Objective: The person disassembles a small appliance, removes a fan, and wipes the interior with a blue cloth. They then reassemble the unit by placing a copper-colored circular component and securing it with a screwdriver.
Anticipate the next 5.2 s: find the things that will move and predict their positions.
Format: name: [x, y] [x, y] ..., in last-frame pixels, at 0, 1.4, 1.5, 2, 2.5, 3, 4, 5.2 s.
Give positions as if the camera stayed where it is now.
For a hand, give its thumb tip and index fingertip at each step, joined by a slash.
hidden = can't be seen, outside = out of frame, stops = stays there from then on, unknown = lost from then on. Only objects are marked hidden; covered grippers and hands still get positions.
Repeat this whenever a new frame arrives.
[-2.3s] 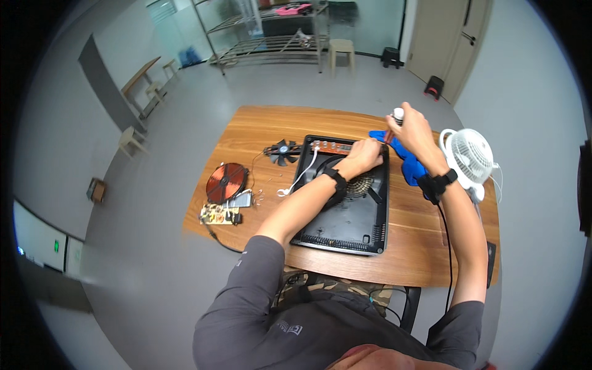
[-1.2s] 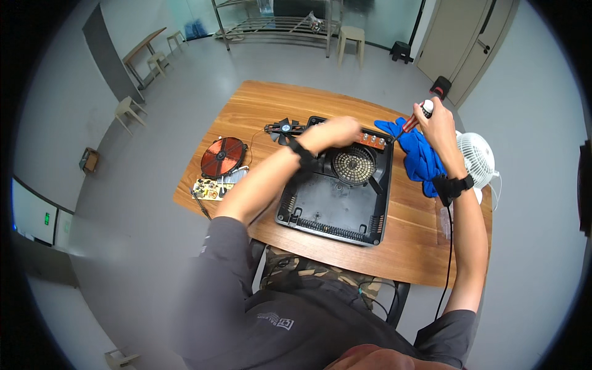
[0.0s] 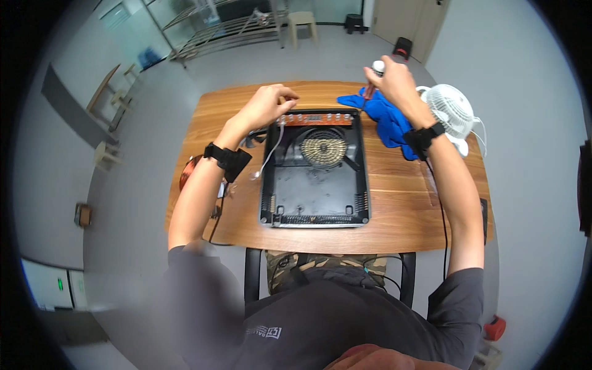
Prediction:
red and white handled screwdriver: [372, 86] [352, 84] [352, 84] [346, 85] stops
left hand: [292, 102]/[293, 97] [354, 93]/[348, 89] [354, 93]/[348, 89] [354, 96]/[346, 90] [352, 94]/[346, 86] [352, 94]/[349, 89] [357, 97]/[354, 95] [352, 98]/[345, 88]
right hand: [365, 69]/[381, 70] [345, 75]/[359, 71] [345, 76]/[358, 71] [338, 74]/[354, 76] [345, 76]/[356, 79] [341, 76]/[355, 76] [346, 76]/[354, 72] [345, 77]/[350, 64]

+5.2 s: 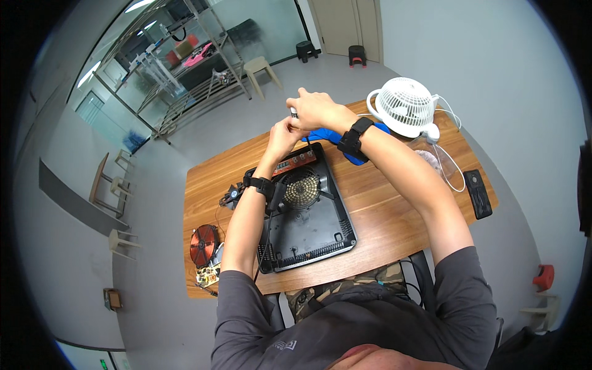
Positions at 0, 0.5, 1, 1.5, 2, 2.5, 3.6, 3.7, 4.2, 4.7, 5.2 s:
red and white handled screwdriver: [300, 126] [300, 127] [299, 127] [304, 126] [301, 126] [292, 122] [211, 177] [223, 174] [358, 168] [365, 188] [365, 186]
left hand: [309, 134]/[300, 127] [308, 136]/[299, 133] [308, 136]/[301, 135] [313, 135]/[305, 130] [309, 133]/[299, 131] [297, 137]/[292, 128] [234, 215]/[232, 214] [232, 220]/[230, 218] [238, 227]/[234, 224] [237, 230]/[233, 227] [236, 230]/[231, 227]
right hand: [292, 120]/[294, 105] [289, 116]/[299, 105] [290, 123]/[298, 107] [295, 122]/[306, 110] [291, 120]/[302, 109] [277, 113]/[291, 102] [203, 162]/[219, 153] [218, 153]/[236, 153] [348, 146]/[368, 140] [356, 175]/[370, 170] [350, 171]/[374, 166]

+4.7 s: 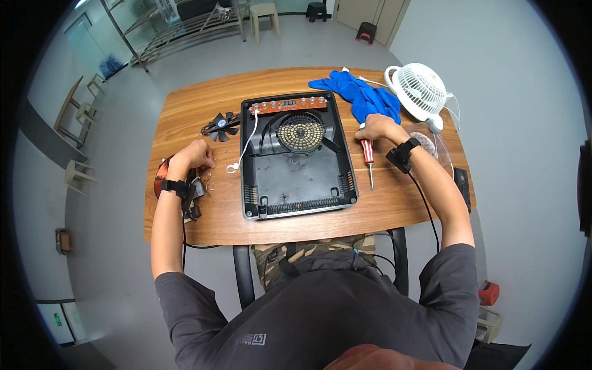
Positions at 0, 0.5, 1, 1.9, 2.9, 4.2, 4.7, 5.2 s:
narrow orange circuit board with white cable: [289, 105] [289, 105] [286, 106] [261, 87] [220, 114] stops
blue cloth: [365, 97] [365, 97] [365, 97] [365, 97] [365, 97] [355, 96] [324, 107] [327, 109]
left hand: [212, 167]/[208, 163] [212, 166]/[206, 162] [245, 117]/[248, 104] [227, 98]/[233, 88] [193, 121]/[198, 116] [294, 191]/[298, 157] [279, 200]/[290, 163] [273, 209]/[292, 166]
right hand: [358, 137]/[371, 137] [353, 131]/[375, 133] [315, 112]/[315, 95] [287, 89]/[290, 80] [243, 107]/[241, 101] [363, 104]/[363, 89] [323, 122]/[316, 105] [318, 123]/[320, 108]

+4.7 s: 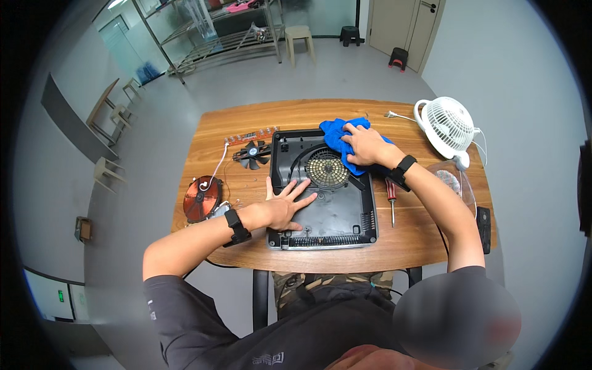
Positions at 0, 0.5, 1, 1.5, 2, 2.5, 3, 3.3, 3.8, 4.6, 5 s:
blue cloth: [352, 142] [354, 142] [350, 143] [334, 143] [326, 141] [310, 148] [306, 149] [299, 149] [300, 151] [299, 155] [305, 147]
left hand: [301, 231]/[315, 197] [295, 240]/[317, 200] [293, 241]/[316, 201] unknown
right hand: [350, 157]/[344, 139] [345, 158]/[347, 143] [343, 156]/[343, 142] [320, 146]/[320, 131] [317, 154]/[309, 139] [295, 147]/[295, 132] [294, 167]/[290, 157] [282, 161]/[277, 149] [283, 167]/[280, 149] [289, 187]/[284, 179] [306, 138]/[295, 128]

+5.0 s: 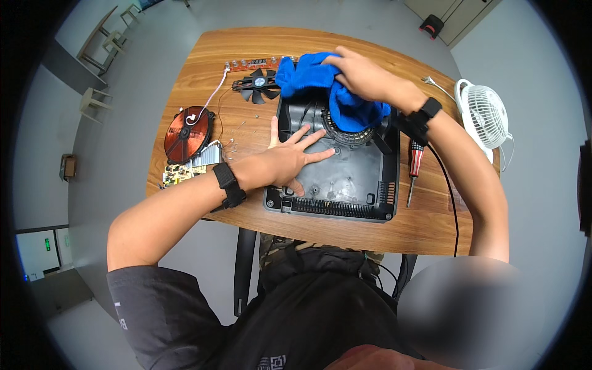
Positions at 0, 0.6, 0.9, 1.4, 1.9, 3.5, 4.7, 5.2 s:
blue cloth: [333, 89] [322, 105] [325, 101] [324, 103] [327, 102] [360, 99] [351, 104] [350, 106]
left hand: [298, 196]/[332, 153] [300, 199]/[327, 159] [299, 197]/[322, 157] [287, 188]/[321, 164] [284, 185]/[322, 163] [286, 179]/[321, 163] stops
right hand: [335, 78]/[323, 63] [325, 141]/[311, 118] [322, 140]/[310, 119] [324, 138]/[307, 124] [333, 127]/[322, 109] [339, 143]/[341, 115] [355, 134]/[339, 126] [348, 136]/[337, 127]

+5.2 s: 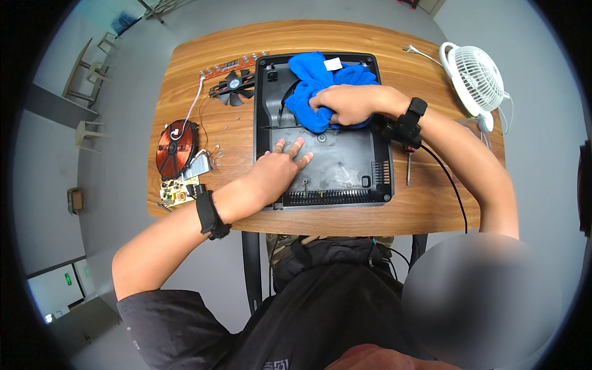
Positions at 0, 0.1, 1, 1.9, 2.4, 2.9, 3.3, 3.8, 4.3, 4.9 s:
blue cloth: [328, 90] [328, 87] [368, 93] [358, 122] [360, 145] [352, 146] [356, 146] [346, 144] [319, 144] [329, 141]
left hand: [279, 174]/[309, 152] [278, 174]/[310, 152] [277, 174]/[308, 153] [281, 172]/[309, 152] [279, 173]/[309, 151] [274, 173]/[305, 154] [282, 170]/[298, 151] [268, 148]/[257, 142] [271, 154]/[255, 149] [275, 155]/[257, 150]
right hand: [332, 121]/[319, 114] [333, 115]/[319, 107] [379, 124]/[373, 112] [360, 165]/[350, 141] [373, 192]/[361, 182] [347, 195]/[334, 186] [360, 191]/[345, 179] [326, 189]/[320, 179] [287, 207]/[276, 183] [306, 191]/[301, 178]

